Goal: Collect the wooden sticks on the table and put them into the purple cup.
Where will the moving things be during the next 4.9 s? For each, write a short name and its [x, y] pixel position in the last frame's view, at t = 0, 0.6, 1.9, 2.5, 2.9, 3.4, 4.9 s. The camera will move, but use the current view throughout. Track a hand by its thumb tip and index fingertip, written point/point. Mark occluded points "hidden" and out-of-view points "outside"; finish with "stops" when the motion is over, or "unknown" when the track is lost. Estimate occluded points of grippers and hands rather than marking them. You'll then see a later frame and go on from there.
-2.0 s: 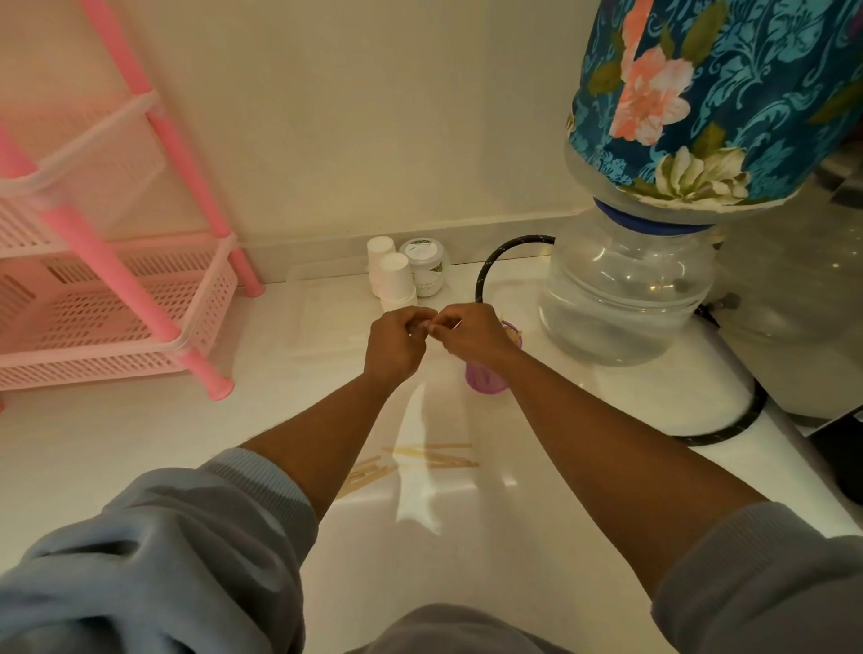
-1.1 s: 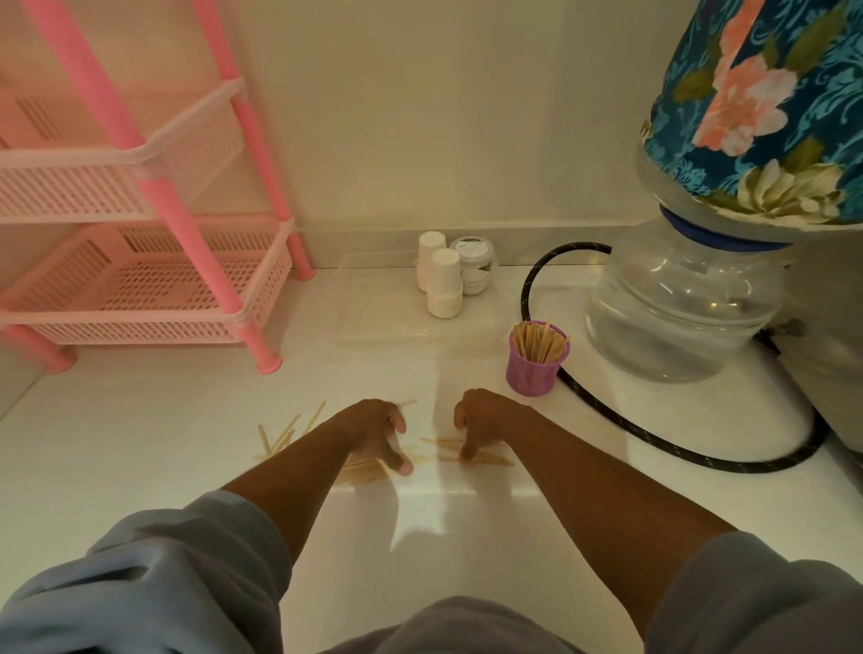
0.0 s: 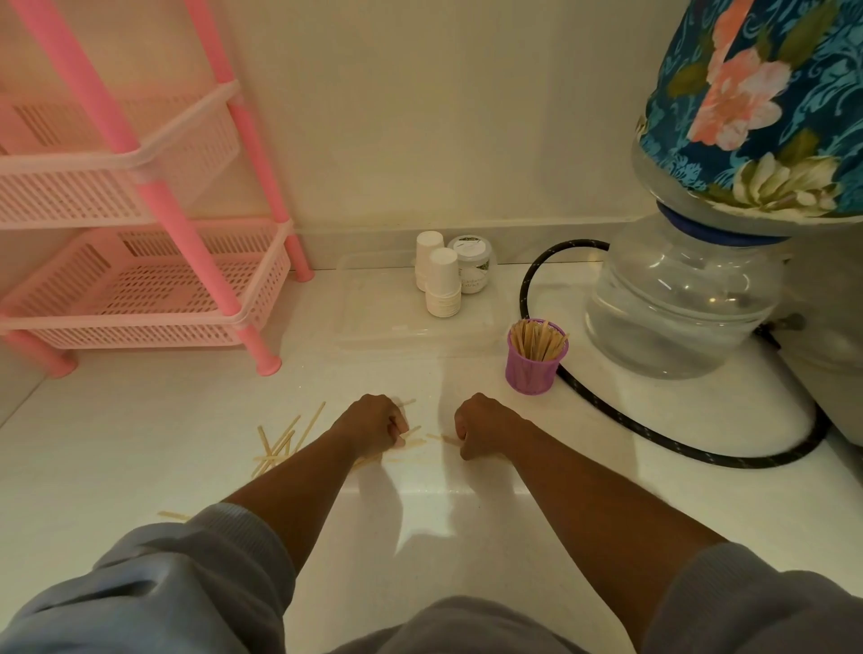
small bunch of wooden sticks: [398, 437] [434, 384] [554, 316] [566, 298] [558, 333] hidden hidden
small bunch of wooden sticks: [456, 442] [476, 389] [539, 324] [544, 315] [541, 343] hidden hidden
left hand: [391, 440]/[403, 433] [437, 364]/[441, 358] [540, 290]/[545, 284] [549, 276]/[555, 271] [533, 319]/[529, 306] [489, 312]/[493, 308] [380, 461]/[331, 406]
right hand: [466, 451]/[467, 436] [469, 389]/[470, 390] [538, 291]/[541, 295] [549, 280]/[552, 287] [538, 322]/[545, 319] [516, 311]/[507, 304] [446, 415]/[438, 424]

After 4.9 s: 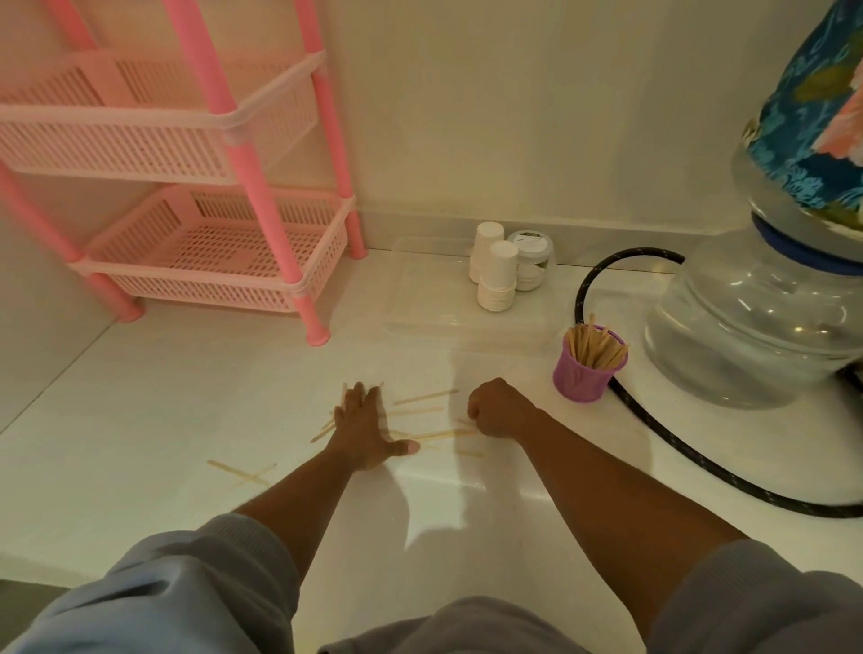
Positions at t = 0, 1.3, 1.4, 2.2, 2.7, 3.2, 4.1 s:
bundle of wooden sticks: [337, 418] [371, 417] [372, 416] [370, 429] [388, 428] [402, 426] [455, 386]
left hand: [418, 446]/[374, 384] [380, 438]/[310, 414] [391, 445]/[329, 412] [360, 469]/[341, 405] [364, 450]/[361, 432] [363, 447]/[373, 435] [404, 383]/[413, 378]
right hand: [490, 410]/[479, 418] [436, 413]/[431, 414] [439, 415]/[429, 419] [407, 434]/[375, 404] [427, 413]/[413, 415] [445, 423]/[438, 421] [460, 404]/[459, 400]

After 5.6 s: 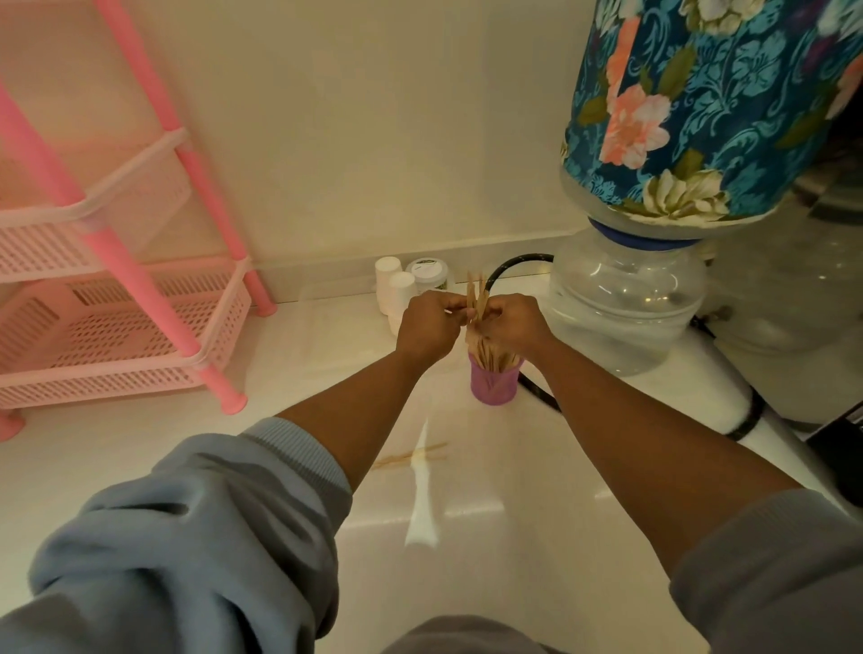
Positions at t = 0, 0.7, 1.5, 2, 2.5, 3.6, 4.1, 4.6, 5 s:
bundle of wooden sticks: [479, 317] [492, 352] hidden hidden hidden hidden hidden hidden hidden
pair of wooden sticks: hidden hidden [326, 472] [326, 472] [280, 477] [288, 467] [305, 419] [379, 357] [429, 314]
wooden stick: hidden hidden [405, 454] [405, 454] [376, 462] [390, 449] [402, 384] [417, 348] [459, 317]
left hand: [469, 311]/[476, 306] [486, 332]/[490, 323] [425, 377]/[422, 366] [373, 463]/[372, 421] [322, 509]/[325, 445] [304, 479]/[310, 479] [340, 423]/[361, 422] [398, 361]/[401, 354] [436, 322]/[438, 315]
right hand: [470, 323]/[471, 321] [488, 340]/[490, 339] [423, 374]/[423, 366] [401, 436]/[396, 422] [402, 466]/[389, 440] [418, 450]/[409, 440] [423, 394]/[414, 400] [429, 348]/[418, 351] [470, 317]/[457, 318]

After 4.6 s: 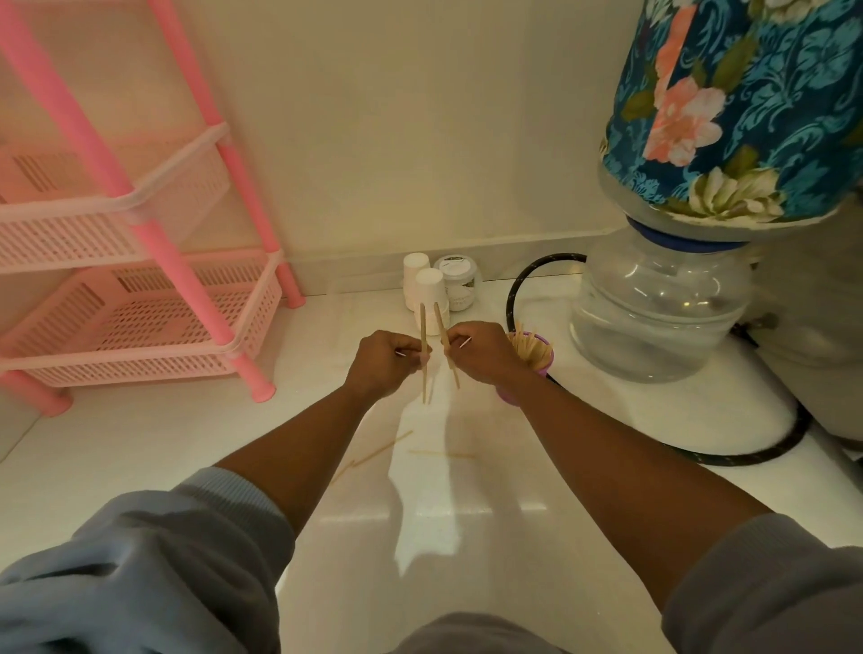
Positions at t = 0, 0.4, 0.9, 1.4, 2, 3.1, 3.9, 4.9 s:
pair of wooden sticks: [425, 353] [471, 312] [532, 310] [545, 338] hidden hidden hidden hidden
wooden stick: [446, 345] [490, 315] [529, 317] [534, 348] hidden hidden hidden hidden
wooden stick: [383, 449] [383, 449] [383, 449] [383, 449] [383, 449] [383, 449] [357, 467] [368, 467]
wooden stick: [444, 454] [444, 454] [444, 454] [444, 454] [444, 454] [444, 454] [411, 466] [403, 462]
left hand: [425, 358]/[428, 350] [464, 319]/[466, 313] [510, 320]/[513, 313] [518, 335]/[518, 325] [497, 336]/[501, 332] [358, 463]/[347, 454] [329, 478]/[336, 483] [356, 472]/[370, 470]
right hand: [456, 346]/[445, 348] [499, 316]/[485, 317] [530, 322]/[520, 323] [536, 339]/[527, 336] [516, 326]/[503, 324] [453, 443]/[441, 437] [433, 455]/[422, 455] [424, 456]/[414, 448]

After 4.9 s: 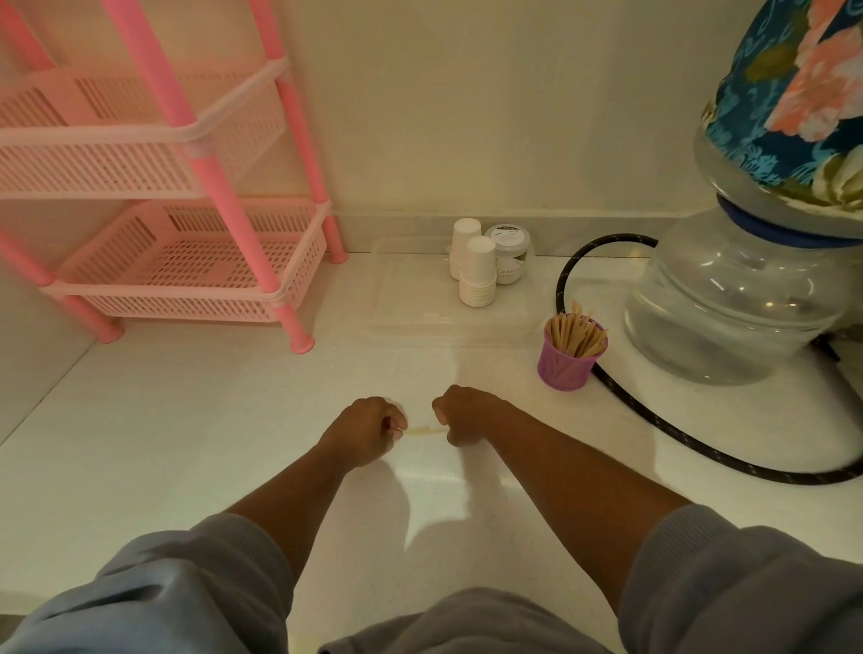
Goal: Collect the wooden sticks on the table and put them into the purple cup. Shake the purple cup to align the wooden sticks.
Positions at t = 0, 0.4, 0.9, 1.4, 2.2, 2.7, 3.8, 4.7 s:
wooden stick: [402, 432] [404, 429] [407, 425] [433, 372] [542, 301] [569, 331] hidden hidden
wooden stick: [434, 430] [443, 423] [455, 411] [476, 352] [567, 292] [588, 318] hidden hidden
left hand: [389, 434]/[402, 434] [382, 430]/[393, 439] [387, 429]/[395, 433] [425, 376]/[435, 376] [540, 290]/[550, 264] [569, 308]/[576, 300] [580, 330]/[580, 290] [570, 330]/[565, 305]
right hand: [458, 428]/[448, 419] [466, 428]/[465, 427] [470, 425]/[470, 420] [481, 371]/[475, 335] [569, 300]/[578, 248] [590, 310]/[598, 279] [578, 335]/[591, 310] [574, 331]/[604, 299]

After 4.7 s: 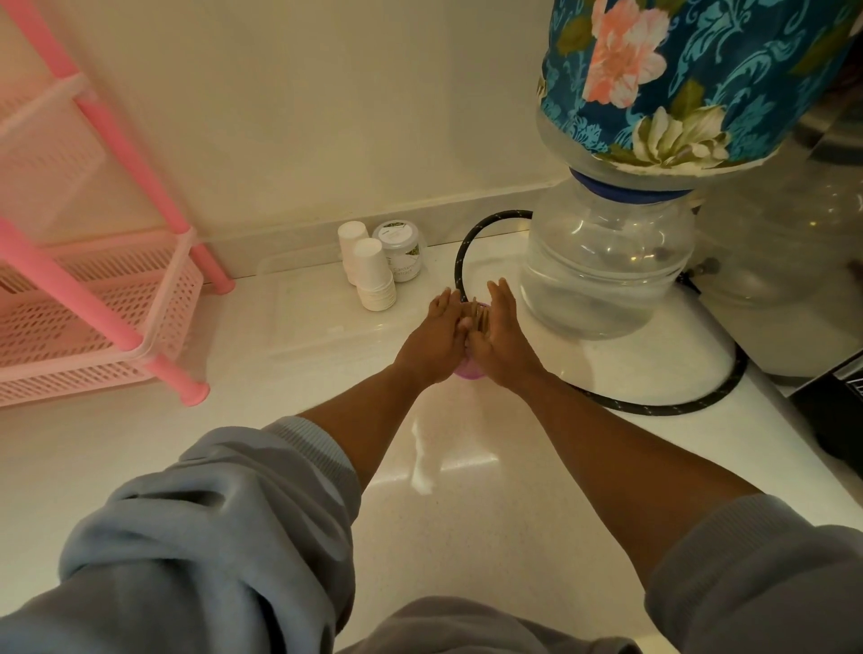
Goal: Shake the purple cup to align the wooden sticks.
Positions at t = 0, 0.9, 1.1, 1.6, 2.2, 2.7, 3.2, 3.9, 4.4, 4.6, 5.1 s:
purple cup: [469, 361] [449, 358] [420, 372] [323, 370] [324, 376] [322, 375] [328, 377] [315, 372] [331, 376] [333, 356] [335, 365]
left hand: [466, 320]/[458, 294] [416, 336]/[438, 341] [384, 339]/[409, 350] [354, 435]/[335, 407] stops
right hand: [469, 320]/[492, 282] [430, 369]/[450, 338] [401, 376]/[427, 347] [317, 387]/[366, 331] [322, 401]/[382, 351] [317, 394]/[381, 354] [323, 394]/[379, 353] [310, 388]/[372, 348] [323, 387]/[385, 351] [322, 372]/[389, 337] [327, 378]/[392, 344]

